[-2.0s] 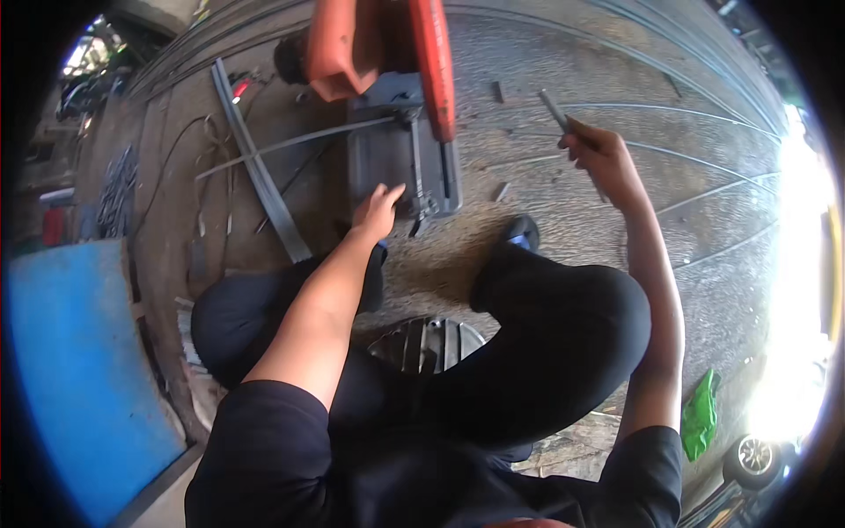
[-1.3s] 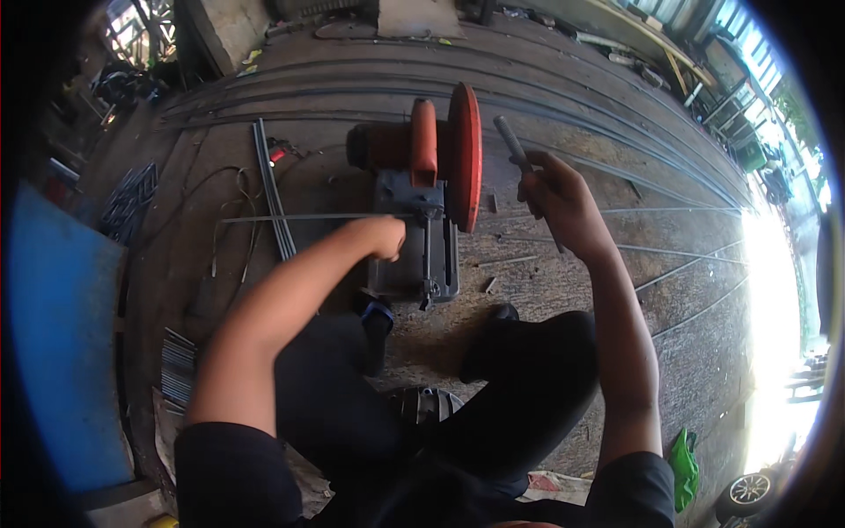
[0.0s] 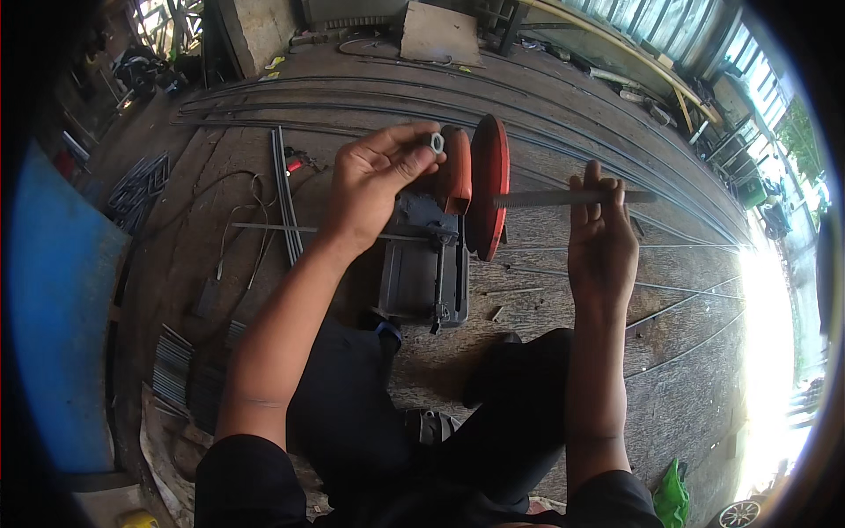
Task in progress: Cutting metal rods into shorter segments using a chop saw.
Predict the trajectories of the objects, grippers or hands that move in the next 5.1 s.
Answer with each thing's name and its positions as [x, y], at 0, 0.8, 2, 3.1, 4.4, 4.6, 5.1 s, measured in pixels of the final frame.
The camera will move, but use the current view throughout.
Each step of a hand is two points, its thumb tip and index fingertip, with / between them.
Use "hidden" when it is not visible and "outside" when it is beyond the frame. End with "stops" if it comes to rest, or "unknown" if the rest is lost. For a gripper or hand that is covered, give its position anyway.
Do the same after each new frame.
short threaded metal rod: [574, 198] [594, 195] [622, 216] [589, 210] [589, 199] [587, 214] [569, 199]
steel hex nut: [437, 143] [493, 181] [466, 158] [471, 176] [500, 178] [501, 182] [503, 192]
left hand: [427, 154]/[435, 129] [488, 200]/[493, 165] [451, 171]/[469, 147] [465, 195]/[476, 158] [495, 207]/[495, 164] [510, 232]/[528, 212] [510, 230]/[503, 142]
right hand: [615, 191]/[605, 183] [648, 204]/[644, 192] [664, 254]/[679, 238] [628, 229]/[640, 206] [620, 210]/[634, 195] [622, 204]/[619, 197] [611, 191]/[595, 190]

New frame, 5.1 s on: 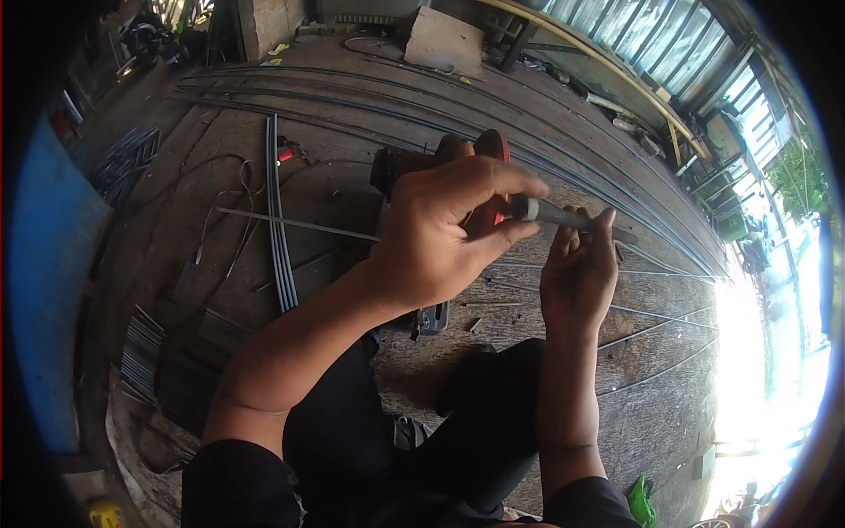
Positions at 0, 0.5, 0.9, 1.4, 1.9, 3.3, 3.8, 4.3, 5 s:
short threaded metal rod: [573, 220] [572, 219] [569, 219] [569, 220] [568, 218] [587, 231] [595, 238] [604, 248] [597, 273]
steel hex nut: [526, 209] [529, 201] [529, 208] [529, 205] [526, 205] [505, 201] hidden hidden [478, 219]
left hand: [524, 245]/[536, 161] [533, 229]/[498, 99] [548, 243]/[492, 91] [543, 229]/[480, 75] [532, 231]/[495, 86] [522, 217]/[508, 200] [508, 178]/[486, 223] [509, 188]/[501, 204] [494, 181]/[494, 227]
right hand: [614, 217]/[598, 215] [610, 217]/[592, 213] [605, 217]/[590, 214] [605, 219]/[591, 214] [605, 220]/[593, 215] [623, 238]/[626, 224] [626, 252]/[634, 232] [625, 264]/[640, 241] [610, 290]/[643, 277]

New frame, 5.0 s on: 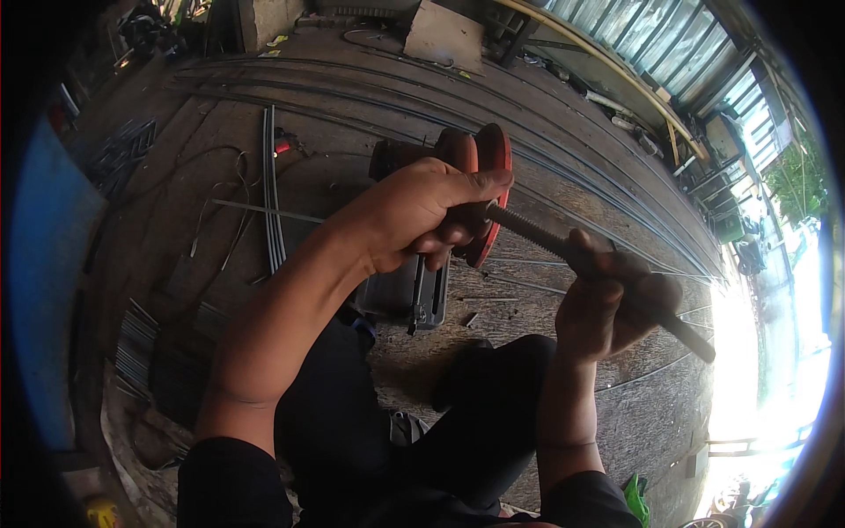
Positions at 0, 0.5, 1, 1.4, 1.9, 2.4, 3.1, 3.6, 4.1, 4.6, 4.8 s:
short threaded metal rod: [603, 271] [607, 276] [533, 220] [509, 222] [519, 218] [513, 231] [518, 232] [506, 238] [519, 219] [520, 220] [416, 219]
steel hex nut: [483, 214] [474, 212] [467, 163] [466, 184] [467, 171] [464, 184] [491, 197] [491, 192] [480, 180] [406, 123] [355, 125]
left hand: [501, 175]/[499, 222] [488, 168]/[474, 218] [481, 192]/[480, 140] [484, 227]/[485, 165] [480, 198]/[492, 149] [474, 199]/[488, 167] [488, 220]/[504, 169] [493, 209]/[501, 175] [488, 197]/[492, 171] [402, 113]/[415, 122] [340, 116]/[351, 123]
right hand: [617, 288]/[648, 276] [619, 296]/[651, 288] [535, 241]/[538, 216] [519, 243]/[530, 221] [522, 240]/[537, 222] [505, 239]/[525, 224] [511, 248]/[523, 226] [492, 258]/[492, 231] [516, 227]/[526, 197] [511, 233]/[507, 220] [427, 241]/[421, 219]

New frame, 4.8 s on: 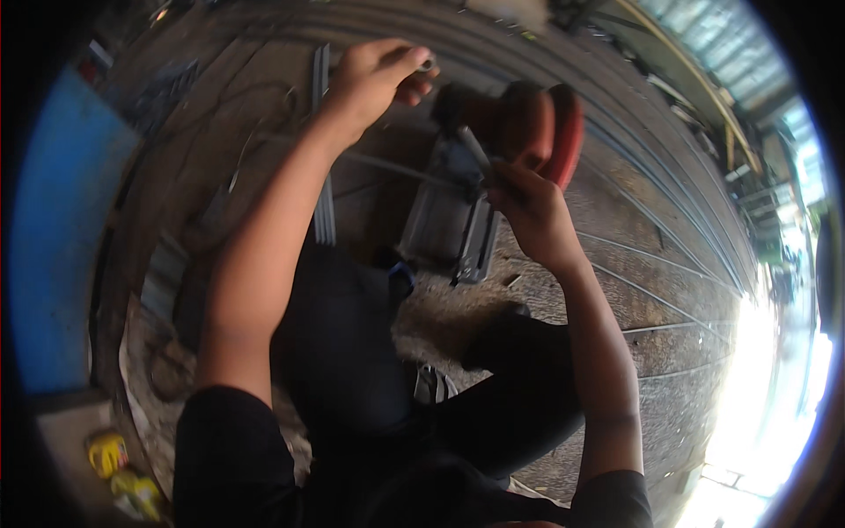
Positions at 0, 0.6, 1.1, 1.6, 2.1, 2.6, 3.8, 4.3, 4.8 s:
short threaded metal rod: [486, 169] [305, 247] [279, 251] [279, 257] hidden hidden hidden hidden hidden
steel hex nut: [426, 63] hidden hidden hidden hidden hidden [447, 250] stops
left hand: [415, 50]/[425, 59] [301, 241]/[308, 246] [269, 241]/[265, 250] [275, 255]/[271, 251] [359, 210]/[354, 199] [441, 225]/[445, 218] [582, 134]/[576, 131] [578, 126]/[571, 123] [576, 128]/[571, 126]
right hand: [495, 194]/[491, 170] [309, 252]/[304, 241] [290, 254]/[283, 245] [291, 263]/[287, 258] [362, 211]/[363, 203] [448, 233]/[448, 231] [456, 282]/[448, 277] [390, 303]/[402, 300] [405, 293]/[414, 289]

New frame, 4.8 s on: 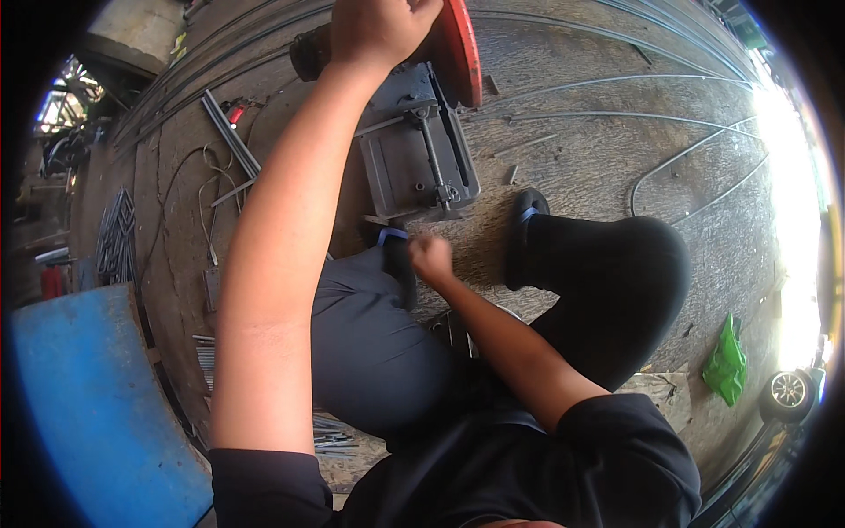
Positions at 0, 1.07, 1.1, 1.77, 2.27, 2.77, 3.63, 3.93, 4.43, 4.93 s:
short plain steel rod: [526, 145] [526, 145] [526, 145] [526, 145] [526, 145] [526, 145] [526, 145] [528, 149] [505, 122] [490, 113]
right hand: [410, 249]/[418, 238] [462, 210]/[472, 210] [465, 209]/[472, 209] [436, 223]/[463, 216] [416, 249]/[435, 238] [416, 254]/[418, 243] [525, 143]/[530, 154] [534, 145]/[537, 157] [513, 124]/[510, 129] [498, 116]/[495, 118]

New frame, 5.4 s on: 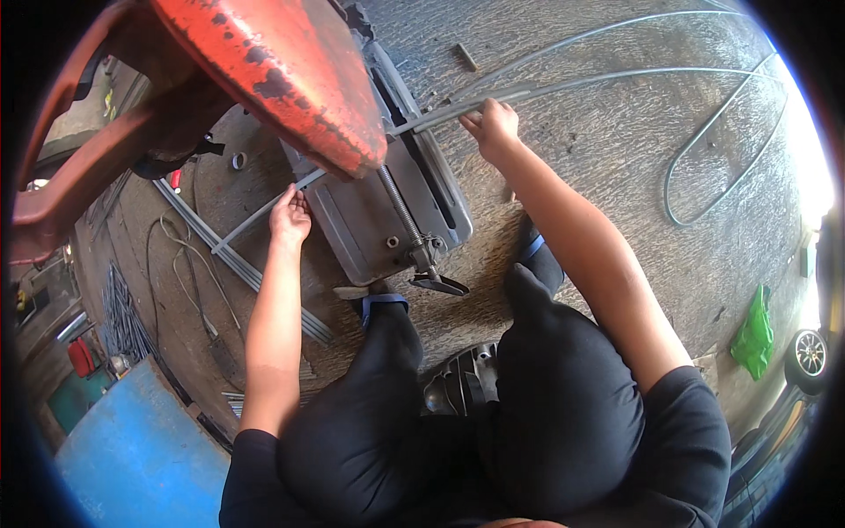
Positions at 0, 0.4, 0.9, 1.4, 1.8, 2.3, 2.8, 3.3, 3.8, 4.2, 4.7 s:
right hand: [485, 101]/[484, 102] [493, 94]/[487, 99] [498, 92]/[493, 97] [499, 91]/[492, 96] [492, 92]/[489, 96] [474, 88]/[474, 92] [468, 89]/[468, 93] [478, 86]/[472, 93] [475, 86]/[471, 92] [472, 87]/[470, 93] [490, 92]/[485, 98]

